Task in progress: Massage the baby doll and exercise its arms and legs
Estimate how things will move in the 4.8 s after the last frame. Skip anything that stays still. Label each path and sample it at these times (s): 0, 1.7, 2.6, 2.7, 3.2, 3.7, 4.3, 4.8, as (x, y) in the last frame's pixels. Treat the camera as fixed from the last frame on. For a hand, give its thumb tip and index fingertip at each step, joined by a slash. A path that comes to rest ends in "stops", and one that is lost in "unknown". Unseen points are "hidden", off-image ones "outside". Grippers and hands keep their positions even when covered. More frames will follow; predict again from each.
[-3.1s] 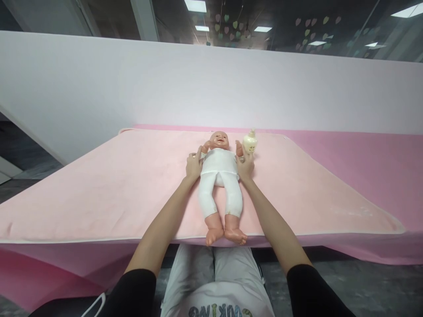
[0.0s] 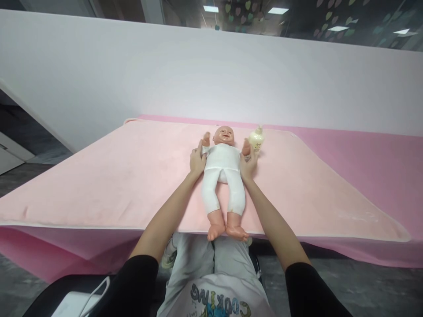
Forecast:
left hand: (206, 155)/(205, 142) (199, 152)/(191, 144) stops
right hand: (244, 154)/(249, 144) (254, 154)/(269, 152) stops

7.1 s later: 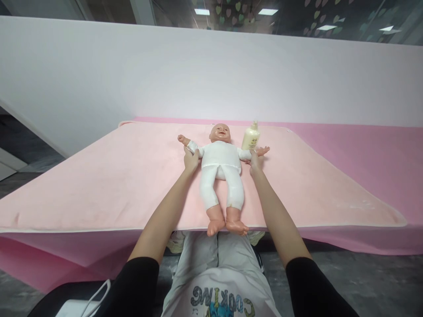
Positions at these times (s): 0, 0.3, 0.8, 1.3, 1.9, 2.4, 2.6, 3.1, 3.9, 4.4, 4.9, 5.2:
left hand: (197, 151)/(190, 144) (197, 150)/(190, 145) (197, 151)/(190, 144) (197, 151)/(190, 144) (197, 151)/(189, 144) (188, 148)/(186, 145) (176, 147)/(181, 146) (174, 145)/(173, 148) (181, 145)/(175, 150) stops
right hand: (251, 150)/(266, 146) (251, 149)/(267, 146) (251, 150)/(265, 146) (251, 150)/(266, 146) (250, 150)/(263, 145) (257, 152)/(266, 146) stops

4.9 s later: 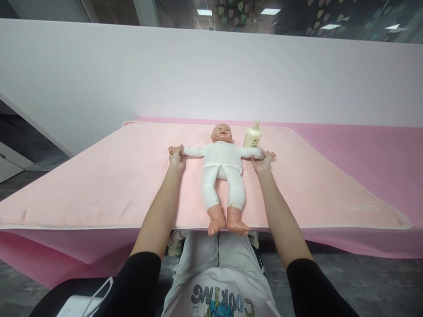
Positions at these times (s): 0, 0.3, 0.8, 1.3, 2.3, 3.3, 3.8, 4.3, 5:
left hand: (183, 145)/(177, 150) (184, 146)/(178, 149) (184, 146)/(178, 148) (185, 145)/(178, 149) (185, 145)/(177, 150) (184, 145)/(178, 150) (163, 146)/(170, 149) (171, 144)/(170, 146) (176, 151)/(170, 147)
right hand: (262, 152)/(267, 149) (262, 152)/(267, 150) (260, 151)/(265, 150) (258, 151)/(263, 150) (259, 150)/(262, 150) (259, 151)/(261, 149) (271, 150)/(270, 151) (267, 151)/(267, 153) (271, 151)/(274, 154)

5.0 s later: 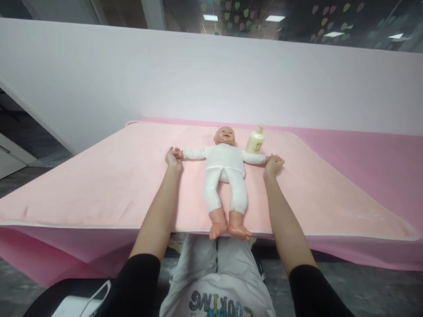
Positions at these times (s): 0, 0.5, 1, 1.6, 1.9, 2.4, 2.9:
left hand: (178, 152)/(172, 147) (182, 151)/(174, 146) (189, 152)/(178, 144) (189, 153)/(178, 144) (185, 152)/(177, 145) (189, 151)/(177, 145) (186, 152)/(176, 144)

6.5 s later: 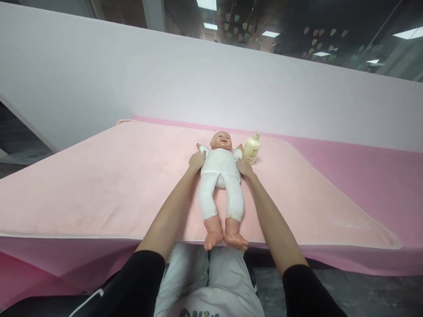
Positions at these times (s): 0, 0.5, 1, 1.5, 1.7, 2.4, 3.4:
left hand: (207, 152)/(203, 155) (204, 162)/(202, 151) (203, 157)/(203, 155) (202, 153)/(200, 160) (203, 153)/(202, 158) (202, 158)/(202, 156) (203, 153)/(202, 157)
right hand: (237, 161)/(237, 157) (243, 167)/(240, 161) (242, 165)/(241, 158) (239, 158)/(239, 165) (237, 160)/(239, 165) (243, 164)/(240, 160) (237, 161)/(239, 165)

